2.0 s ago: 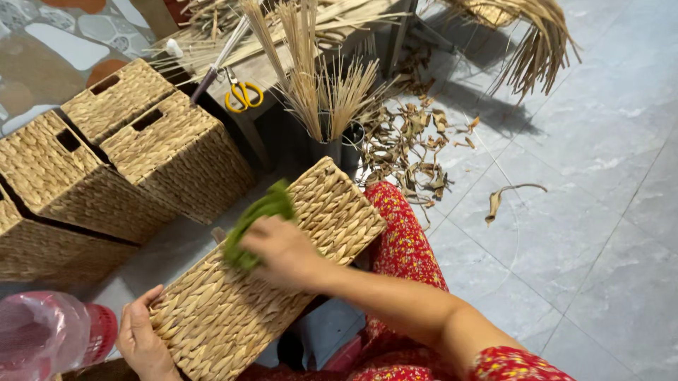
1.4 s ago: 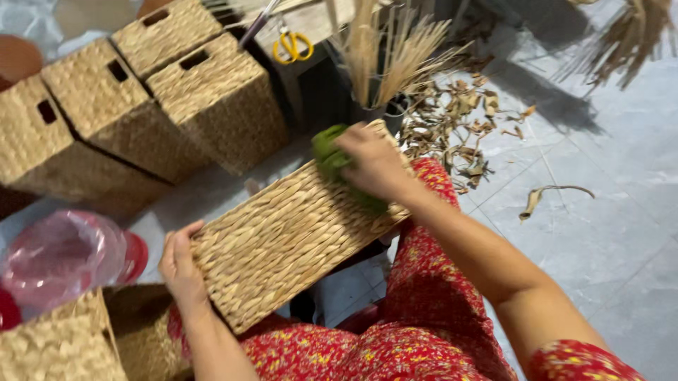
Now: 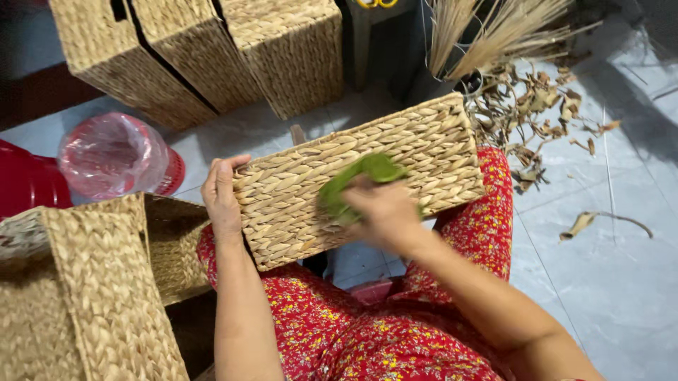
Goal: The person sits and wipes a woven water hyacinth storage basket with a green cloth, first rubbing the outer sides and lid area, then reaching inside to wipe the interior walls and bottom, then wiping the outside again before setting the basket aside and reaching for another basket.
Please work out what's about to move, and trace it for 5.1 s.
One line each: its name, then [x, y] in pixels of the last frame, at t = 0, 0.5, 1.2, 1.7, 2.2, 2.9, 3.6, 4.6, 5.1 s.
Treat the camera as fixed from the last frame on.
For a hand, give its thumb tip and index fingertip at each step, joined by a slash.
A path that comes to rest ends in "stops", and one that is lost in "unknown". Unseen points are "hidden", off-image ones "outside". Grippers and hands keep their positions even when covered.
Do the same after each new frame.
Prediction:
woven water hyacinth basket: [358, 180] [365, 183] [374, 189] [369, 191] [373, 193] [388, 186] [391, 189] [405, 196] [407, 200]
green cloth: [358, 186] [352, 198] [432, 182] [431, 184] [438, 184] [320, 246] [416, 190] [371, 192] [433, 196]
right hand: [345, 215]/[345, 202] [361, 230]/[354, 210] [433, 192]/[434, 166] [429, 194]/[433, 170] [436, 193]/[439, 170] [314, 291]/[305, 274] [394, 215]/[394, 193] [369, 237]/[353, 210] [436, 218]/[432, 196]

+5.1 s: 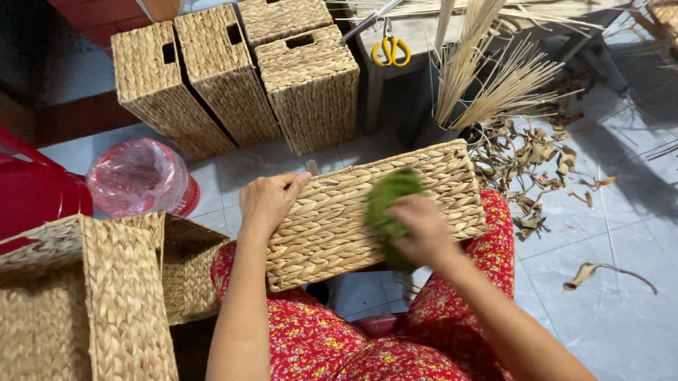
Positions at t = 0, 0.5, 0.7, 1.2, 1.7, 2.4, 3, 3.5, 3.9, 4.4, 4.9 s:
woven water hyacinth basket: [371, 215] [371, 214] [370, 213] [351, 210] [358, 220] [430, 243] [424, 252] [421, 245] [423, 250] [417, 246] [429, 254]
green cloth: [392, 212] [340, 225] [314, 229] [460, 215] [489, 238] [534, 262] [423, 262] [448, 236] [407, 245] [479, 231] [356, 274]
left hand: [308, 176]/[298, 179] [306, 177]/[297, 179] [304, 176]/[294, 181] [377, 158]/[376, 156] [462, 148]/[446, 152] [326, 175]/[345, 189] [326, 198]/[325, 218] [324, 193]/[320, 216] [325, 195]/[330, 212] [326, 193]/[332, 208] [326, 195]/[337, 211]
right hand: [395, 232]/[390, 211] [326, 262]/[323, 243] [318, 281]/[306, 259] [470, 220]/[476, 198] [505, 219]/[502, 205] [546, 240]/[534, 212] [404, 347]/[423, 276] [457, 265]/[456, 244] [393, 302]/[389, 283] [486, 244]/[482, 224] [366, 319]/[340, 305]

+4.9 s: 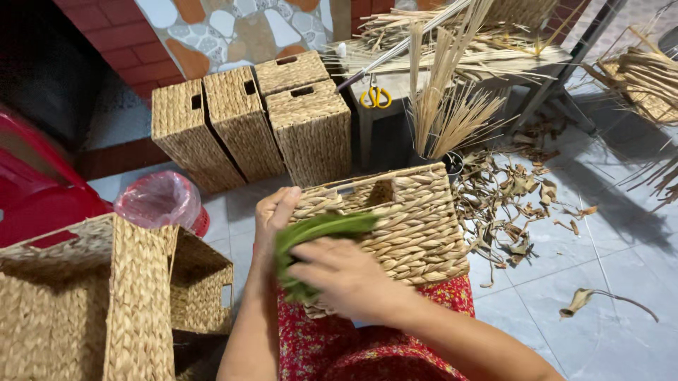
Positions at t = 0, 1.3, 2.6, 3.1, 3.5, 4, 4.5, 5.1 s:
green cloth: [312, 246] [400, 224] [344, 263] [452, 226] [309, 255] [440, 219] [301, 242] [431, 230]
left hand: [295, 190]/[304, 204] [299, 193]/[304, 208] [299, 190]/[303, 209] [304, 193]/[306, 211] [295, 196]/[299, 216] [301, 196]/[301, 215] [289, 201]/[301, 218] [296, 203]/[298, 223]
right hand: [321, 285]/[298, 265] [386, 261]/[383, 244] [346, 308]/[327, 290] [446, 236]/[442, 215] [323, 293]/[298, 276] [442, 214]/[439, 191] [308, 301]/[279, 273] [405, 267]/[409, 250]

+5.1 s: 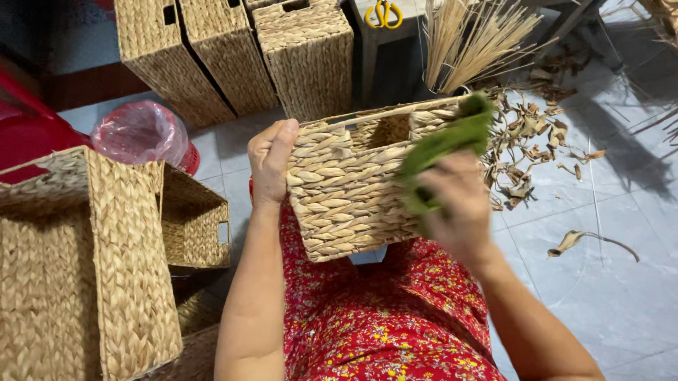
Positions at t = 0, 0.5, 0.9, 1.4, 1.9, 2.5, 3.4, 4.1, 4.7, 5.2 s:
woven water hyacinth basket: [379, 178] [377, 174] [377, 174] [374, 174] [366, 179] [343, 195] [354, 180] [356, 166] [360, 164] [355, 168]
green cloth: [443, 157] [348, 205] [445, 186] [345, 218] [456, 205] [449, 197] [461, 180] [359, 131] [411, 129] [465, 139]
left hand: [291, 125]/[293, 148] [283, 124]/[279, 152] [283, 121]/[281, 149] [278, 122]/[277, 148] [322, 117]/[320, 115] [303, 136]/[304, 133] [243, 136]/[275, 132] [267, 134]/[260, 117] [274, 135]/[267, 116] [256, 138]/[248, 117]
right hand: [410, 196]/[417, 178] [367, 253]/[341, 245] [443, 211]/[428, 199] [349, 261]/[327, 253] [457, 207]/[461, 184] [458, 199]/[458, 169] [460, 171]/[453, 146] [354, 143]/[363, 106] [414, 143]/[412, 128] [468, 146]/[468, 133]

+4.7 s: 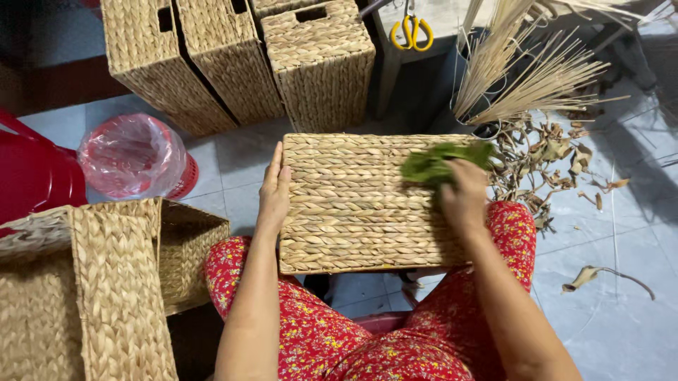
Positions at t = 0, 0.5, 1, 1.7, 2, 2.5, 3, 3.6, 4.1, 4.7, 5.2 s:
green cloth: [443, 164] [503, 179] [498, 173] [389, 155] [317, 173] [466, 161] [309, 193] [416, 193] [365, 223] [329, 245] [416, 248]
left hand: [287, 166]/[279, 143] [269, 174]/[259, 147] [263, 162]/[262, 140] [267, 154]/[274, 138] [257, 154]/[271, 142] [261, 157]/[274, 142] [252, 159]/[270, 145] [264, 160]/[275, 144] [262, 161]/[271, 144] [269, 156]/[274, 141] [275, 157]/[277, 142]
right hand: [445, 180]/[444, 164] [505, 187]/[506, 171] [499, 184]/[500, 168] [374, 185]/[371, 154] [331, 197]/[306, 182] [460, 176]/[460, 154] [312, 229]/[292, 217] [400, 216]/[398, 199] [375, 246]/[362, 238] [326, 276]/[318, 270] [423, 271]/[409, 258]

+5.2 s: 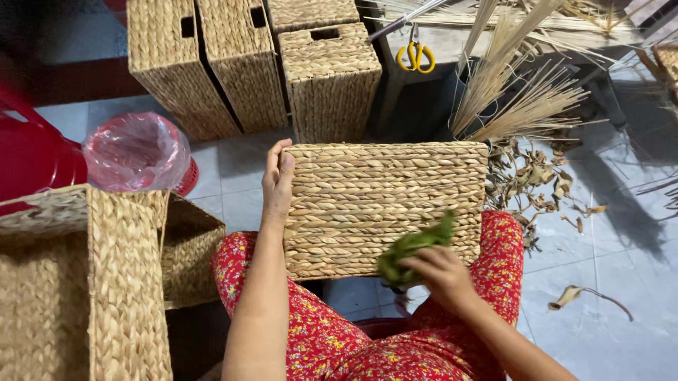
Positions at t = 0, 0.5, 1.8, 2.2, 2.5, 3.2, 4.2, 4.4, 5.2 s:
green cloth: [413, 251] [353, 238] [317, 207] [372, 199] [445, 185] [383, 163] [343, 176] [450, 181] [350, 219]
right hand: [419, 274]/[407, 259] [340, 262]/[330, 247] [312, 247]/[294, 231] [372, 217]/[363, 202] [451, 190]/[455, 168] [388, 169]/[382, 150] [346, 212]/[326, 197] [450, 197]/[434, 176] [344, 258]/[324, 242]

